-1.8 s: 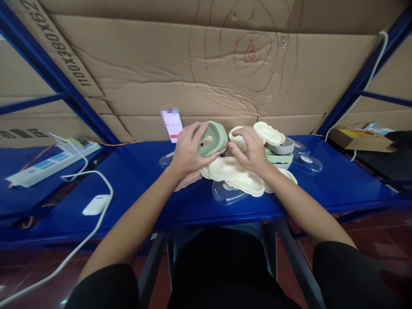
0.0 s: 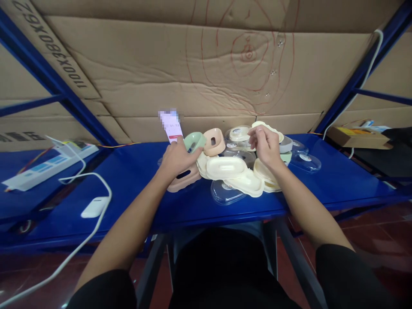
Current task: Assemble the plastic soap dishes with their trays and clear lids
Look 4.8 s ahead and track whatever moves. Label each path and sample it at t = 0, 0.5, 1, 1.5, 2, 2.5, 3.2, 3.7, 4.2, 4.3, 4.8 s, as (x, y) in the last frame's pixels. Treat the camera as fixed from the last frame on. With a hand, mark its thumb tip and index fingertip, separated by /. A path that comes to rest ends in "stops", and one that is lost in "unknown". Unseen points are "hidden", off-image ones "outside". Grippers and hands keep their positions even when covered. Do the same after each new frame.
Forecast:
green slotted soap dish: (204, 146) (193, 148) (192, 151) (188, 153) (188, 153) (188, 153) (189, 153) (191, 151) (197, 141) (207, 141) (215, 148)
cream soap dish tray: (270, 130) (270, 130) (270, 130) (270, 130) (270, 130) (264, 129) (267, 127) (267, 121) (223, 130) (216, 142) (219, 148)
right hand: (258, 125)/(249, 138) (258, 122)/(253, 138) (301, 131)/(298, 136) (297, 168)/(305, 151) (271, 138)/(283, 125) (261, 139)/(272, 124) (263, 138)/(276, 124) (263, 132)/(272, 120) (238, 136)/(228, 126) (217, 157)/(214, 134) (215, 171)/(213, 140)

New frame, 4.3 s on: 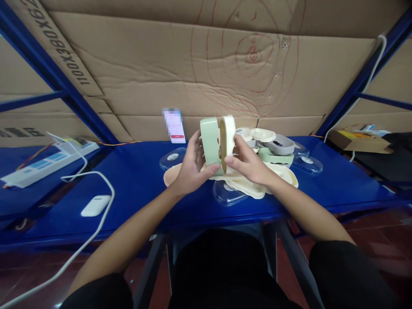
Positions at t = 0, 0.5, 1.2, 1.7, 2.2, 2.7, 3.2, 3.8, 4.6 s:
green slotted soap dish: (210, 142) (219, 148) (207, 154) (181, 145) (186, 147) (190, 147) (199, 141) (202, 143) (202, 144)
cream soap dish tray: (227, 143) (228, 150) (224, 142) (181, 147) (184, 148) (188, 148) (198, 142) (200, 144) (202, 145)
clear lid with sticker: (244, 136) (244, 136) (244, 136) (244, 136) (235, 142) (240, 137) (201, 140) (204, 141) (206, 143)
left hand: (219, 167)/(207, 131) (227, 178)/(214, 134) (205, 151)/(204, 148) (177, 139)/(176, 137) (174, 134)/(180, 137) (178, 133)/(187, 136) (185, 133)/(197, 134) (190, 136)/(198, 138) (189, 136)/(197, 138)
right hand: (222, 158)/(219, 134) (220, 172)/(217, 140) (235, 149)/(219, 164) (236, 155)/(237, 142) (227, 158)/(234, 143) (230, 143)/(242, 130) (198, 156)/(211, 131) (201, 156)/(211, 129) (202, 157)/(215, 125)

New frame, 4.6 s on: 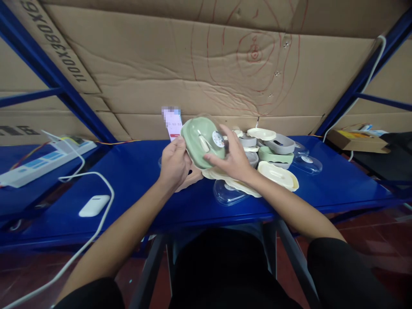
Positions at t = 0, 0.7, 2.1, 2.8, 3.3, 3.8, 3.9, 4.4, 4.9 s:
green slotted soap dish: (203, 143) (202, 142) (201, 142) (144, 141) (135, 163) (139, 164) stops
clear lid with sticker: (207, 142) (207, 140) (202, 144) (143, 138) (136, 159) stops
cream soap dish tray: (230, 167) (230, 167) (230, 167) (230, 167) (225, 164) (224, 156) (227, 146) (227, 138) (213, 151)
left hand: (190, 135)/(197, 136) (201, 140)/(197, 128) (202, 147)/(193, 127) (142, 130)/(138, 136) (145, 145)/(129, 151) unknown
right hand: (203, 156)/(216, 124) (202, 155)/(219, 122) (212, 146)/(214, 136) (237, 133)/(238, 138) (225, 177)/(221, 155) (223, 169)/(220, 144) (223, 161)/(224, 137) (218, 156)/(228, 123) (210, 174)/(213, 135)

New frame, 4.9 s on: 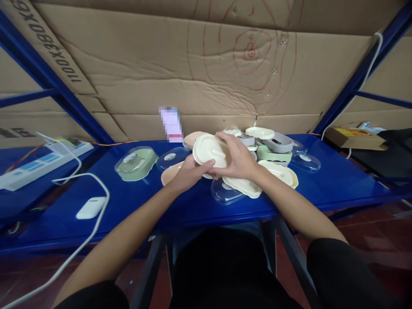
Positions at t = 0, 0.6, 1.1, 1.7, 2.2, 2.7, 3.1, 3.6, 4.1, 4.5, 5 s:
cream soap dish tray: (211, 151) (199, 152) (202, 148) (203, 151) (193, 151) (195, 154) (198, 154) (206, 153) (205, 152) (204, 152) (202, 149)
grey slotted soap dish: (279, 142) (276, 143) (283, 137) (240, 121) (209, 147) (209, 149) (211, 147) stops
left hand: (218, 162)/(217, 154) (201, 154)/(200, 137) (204, 149)/(200, 139) (201, 144)/(202, 140) (185, 134)/(202, 132) (186, 135)/(206, 136) (195, 141)/(212, 142) (214, 159)/(212, 153) stops
right hand: (208, 174)/(210, 134) (266, 143)/(284, 131) (273, 143)/(293, 132) (233, 140)/(250, 108) (205, 170)/(215, 133) (205, 171)/(214, 135) (207, 166)/(217, 134) (216, 155)/(212, 139) (215, 155)/(212, 140) (211, 159)/(215, 141) (212, 159)/(218, 139)

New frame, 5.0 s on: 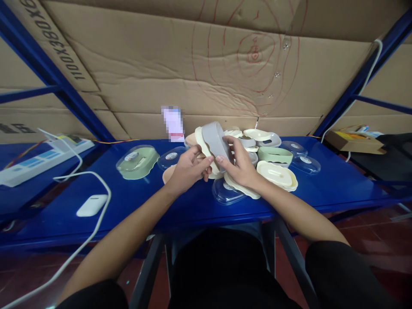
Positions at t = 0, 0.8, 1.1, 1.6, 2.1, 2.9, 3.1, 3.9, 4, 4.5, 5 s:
cream soap dish tray: (205, 149) (207, 149) (205, 153) (198, 179) (199, 156) (200, 160) (201, 160) (207, 154) stops
grey slotted soap dish: (216, 145) (216, 145) (221, 143) (213, 170) (215, 150) (216, 150) stops
left hand: (218, 158)/(212, 153) (219, 159)/(213, 155) (209, 150)/(209, 150) (212, 156)/(216, 154) (195, 142)/(206, 144) (197, 140)/(207, 142) (198, 141)/(207, 142) (213, 159)/(208, 139) stops
right hand: (215, 159)/(220, 139) (215, 159)/(218, 141) (215, 167)/(231, 126) (224, 183)/(205, 152) (214, 177)/(219, 130) (213, 174)/(219, 131) (213, 174)/(219, 132) (213, 169)/(213, 143) (212, 168)/(211, 143) (214, 164)/(213, 141) (213, 166)/(211, 137)

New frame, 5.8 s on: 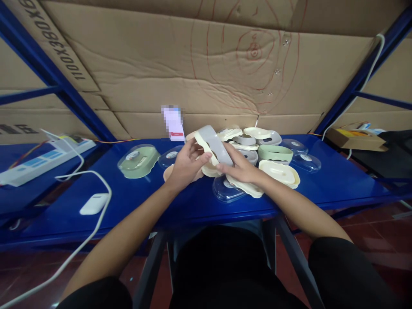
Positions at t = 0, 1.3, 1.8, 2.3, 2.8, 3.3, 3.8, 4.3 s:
cream soap dish tray: (206, 149) (183, 149) (183, 148) (183, 147) (183, 147) (182, 145) (183, 147) (186, 144)
grey slotted soap dish: (216, 146) (257, 134) (269, 128) (266, 134) (267, 137) (268, 133) (268, 133) (259, 135)
left hand: (211, 153)/(206, 138) (185, 142)/(188, 139) unknown
right hand: (214, 167)/(209, 143) (253, 144)/(265, 130) (265, 135)/(279, 125) (261, 146)/(271, 131) (260, 139)/(270, 126) (245, 148)/(247, 144) (247, 147)/(242, 147) (252, 147)/(260, 125)

